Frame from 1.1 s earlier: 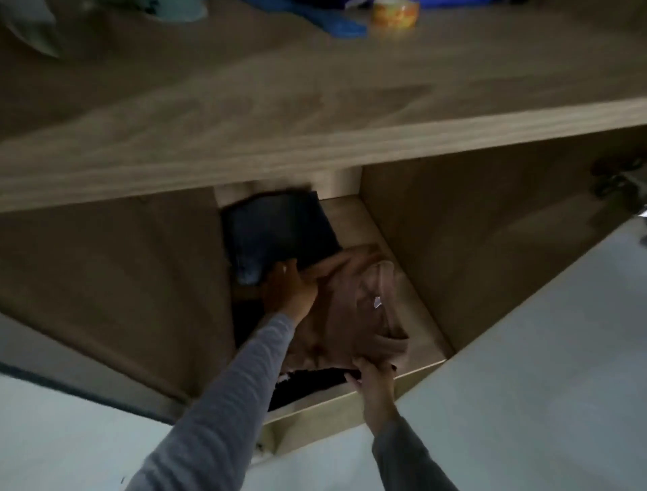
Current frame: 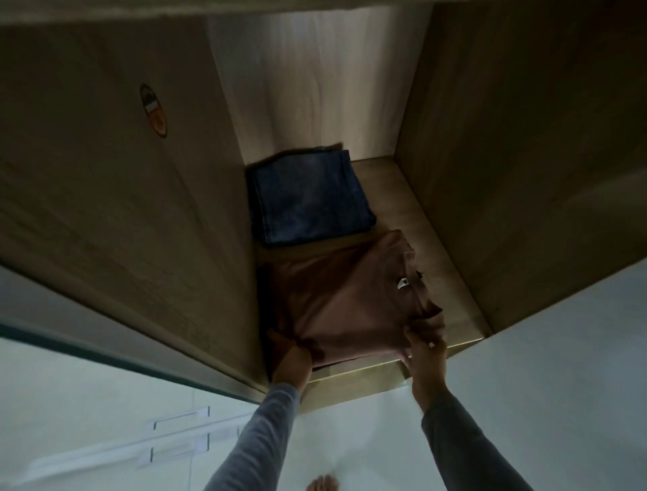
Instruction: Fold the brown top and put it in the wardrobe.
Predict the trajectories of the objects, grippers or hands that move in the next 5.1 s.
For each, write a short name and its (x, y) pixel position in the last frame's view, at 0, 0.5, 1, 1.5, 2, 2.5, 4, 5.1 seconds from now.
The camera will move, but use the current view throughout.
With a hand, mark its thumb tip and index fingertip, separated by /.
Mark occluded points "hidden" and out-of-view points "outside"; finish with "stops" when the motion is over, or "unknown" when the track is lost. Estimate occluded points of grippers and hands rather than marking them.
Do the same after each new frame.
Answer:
left hand: (293, 344)/(268, 335) (335, 302)/(334, 280) (304, 293)/(282, 290) (309, 325)/(285, 315) (354, 375)/(311, 336) unknown
right hand: (402, 330)/(407, 322) (385, 301)/(388, 284) (353, 288)/(372, 263) (370, 314)/(380, 294) (423, 377)/(416, 329) unknown

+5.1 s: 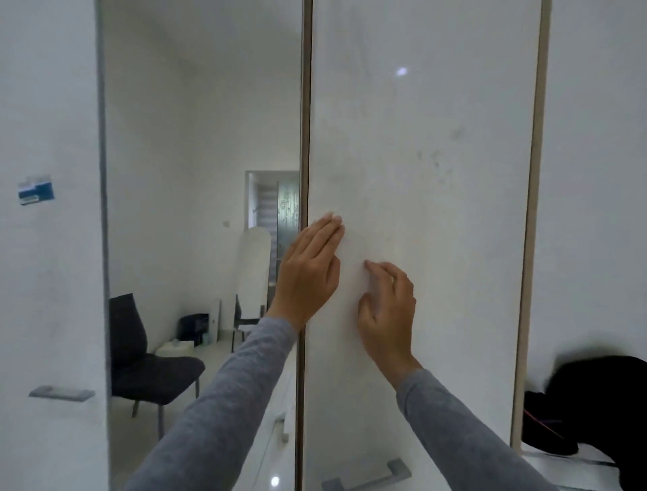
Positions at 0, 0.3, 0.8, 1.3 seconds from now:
white wardrobe door: (420, 238) (424, 237) (435, 237) (427, 243)
left hand: (331, 248)/(338, 223) (313, 251)/(322, 225) (321, 254)/(318, 226) (324, 252)/(317, 224)
right hand: (366, 294)/(369, 262) (353, 260)/(352, 233) (349, 252)/(354, 225) (347, 262)/(352, 232)

